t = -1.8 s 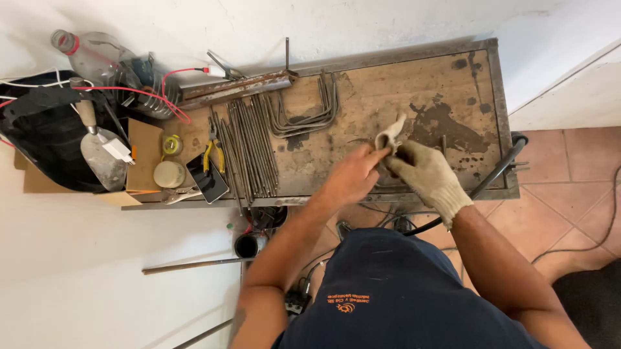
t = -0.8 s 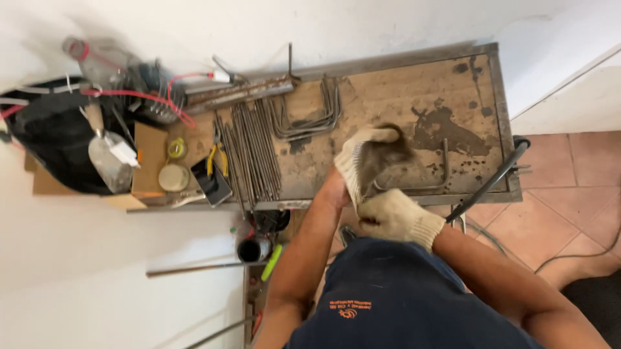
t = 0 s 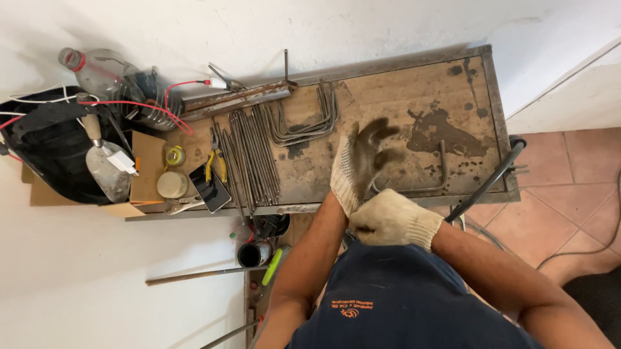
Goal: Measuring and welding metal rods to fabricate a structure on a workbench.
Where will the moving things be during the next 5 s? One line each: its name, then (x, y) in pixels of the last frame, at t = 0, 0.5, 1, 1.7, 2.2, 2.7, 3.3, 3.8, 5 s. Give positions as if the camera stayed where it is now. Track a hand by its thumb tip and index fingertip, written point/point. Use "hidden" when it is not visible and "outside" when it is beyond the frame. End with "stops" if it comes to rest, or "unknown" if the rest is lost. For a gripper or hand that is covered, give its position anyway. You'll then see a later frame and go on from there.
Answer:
left hand: (355, 125)/(386, 118) (354, 126)/(399, 129) (326, 110)/(344, 91) (408, 174)/(407, 154) (305, 171)/(314, 134) (396, 124)/(396, 122) (370, 147)/(368, 137) (379, 171)/(364, 182) (380, 178)/(367, 186)
right hand: (356, 238)/(363, 231) (357, 234)/(364, 226) (350, 237)/(360, 225) (408, 187)/(411, 142) (511, 184)/(509, 115) (427, 185)/(412, 134) (441, 150)/(446, 123) (431, 164)/(450, 169) (435, 168)/(451, 175)

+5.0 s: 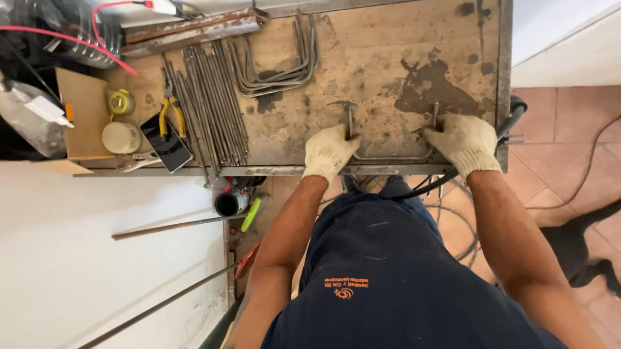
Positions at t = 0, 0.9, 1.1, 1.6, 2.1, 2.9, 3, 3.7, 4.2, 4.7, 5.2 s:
U-shaped metal rod: (391, 158) (391, 156) (391, 157) (371, 70) (366, 66) stops
bent metal rod with yellow tip: (393, 140) (396, 132) (415, 112) (410, 131) (396, 144) (391, 140) (391, 141) (395, 140) (395, 145) (397, 162) (391, 162)
straight metal rod: hidden hidden hidden hidden hidden hidden (188, 118) (342, 100) (390, 77) (390, 92) (388, 100)
left hand: (361, 136)/(346, 143) (360, 126)/(351, 130) (360, 124)/(343, 139) (342, 61)/(340, 67) (308, 119)/(310, 107) (202, 121)/(197, 124) (198, 118)/(194, 125) (357, 84)/(351, 73) (404, 79)/(394, 83) (401, 96)/(395, 80) (394, 103)/(386, 68)
right hand: (424, 127)/(440, 135) (446, 115)/(448, 114) (469, 106)/(470, 104) (467, 124)/(463, 120) (445, 131)/(442, 129) (436, 136)/(436, 129) (437, 137)/(434, 129) (439, 137)/(435, 130) (436, 144)/(432, 139) (433, 162)/(431, 156) (428, 164)/(429, 161)

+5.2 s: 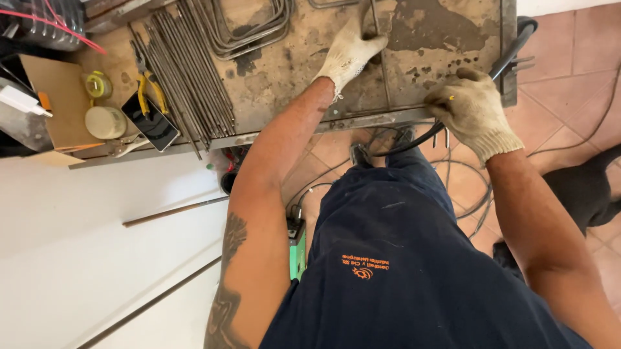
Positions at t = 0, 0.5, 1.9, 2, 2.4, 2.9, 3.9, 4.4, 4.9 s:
left hand: (385, 40)/(372, 1) (390, 44)/(393, 32) (381, 70)/(380, 68) (381, 70)/(377, 70) (348, 91)/(366, 78) (353, 118)/(350, 111) stops
right hand: (429, 107)/(430, 103) (428, 106)/(429, 101) (432, 110)/(429, 104) (432, 110)/(428, 105) (431, 110)/(429, 104) (433, 110)/(429, 103) (453, 114)/(450, 100) (373, 79)/(394, 70) (380, 75)/(389, 81)

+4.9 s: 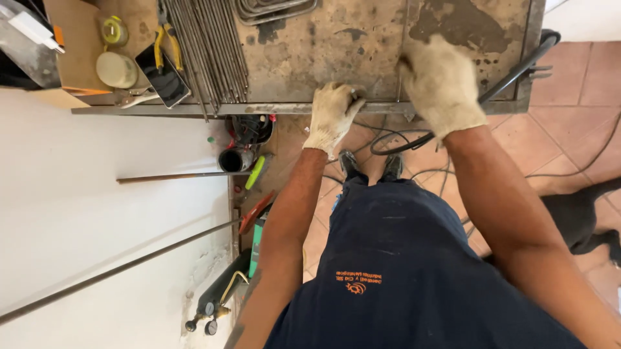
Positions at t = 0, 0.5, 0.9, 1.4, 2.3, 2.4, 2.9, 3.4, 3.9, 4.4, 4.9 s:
right hand: (401, 57)/(409, 66) (415, 37)/(425, 42) (398, 33)/(420, 42) (395, 33)/(411, 35) (396, 35)/(409, 34) (396, 35)/(412, 38) stops

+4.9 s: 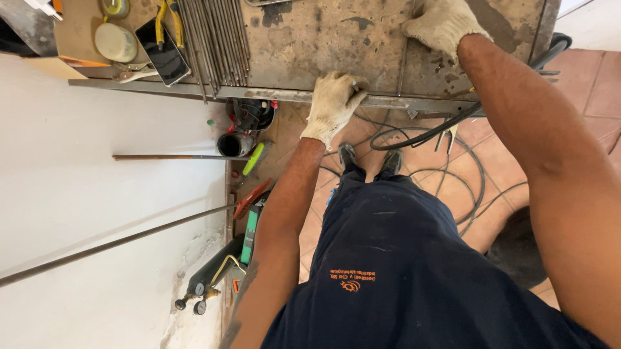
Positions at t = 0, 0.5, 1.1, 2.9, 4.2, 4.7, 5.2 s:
yellow tape measure: (115, 6) (115, 6) hidden hidden (399, 175) (481, 201) (510, 168)
left hand: (364, 92)/(368, 92) (364, 93)/(366, 94) (365, 95)/(360, 91) outside (394, 168)/(387, 146) (367, 144)/(369, 145) (354, 119)/(351, 106)
right hand: (403, 30)/(416, 34) (446, 23)/(448, 38) (454, 109)/(456, 80) (548, 145)/(566, 129) (400, 195)/(388, 141) (454, 171)/(451, 178) (501, 134)/(493, 134)

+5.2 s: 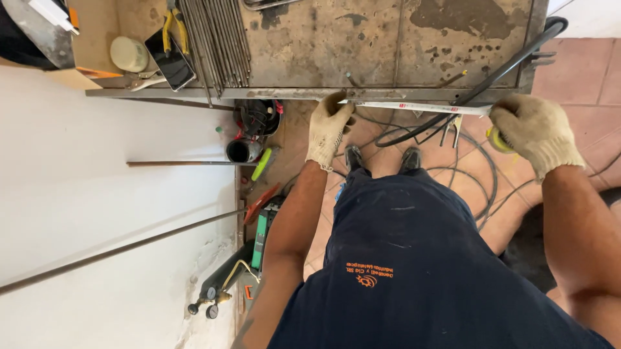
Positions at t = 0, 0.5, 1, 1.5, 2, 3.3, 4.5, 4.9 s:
yellow tape measure: (503, 138) (505, 129) (502, 125) (502, 123) (503, 121) (502, 119) (498, 181) (354, 137)
left hand: (350, 106)/(348, 95) (355, 103)/(358, 102) (355, 104)/(359, 103) (357, 96)/(357, 96) (358, 94)/(359, 95) (358, 95)/(358, 96) (375, 152)/(379, 146) (355, 140)/(345, 113)
right hand: (498, 112)/(491, 114) (505, 105)/(498, 110) (499, 98)/(492, 101) (501, 95)/(497, 101) (503, 93)/(498, 100) (502, 91)/(498, 100) (469, 165)/(460, 157) (440, 131)/(437, 112)

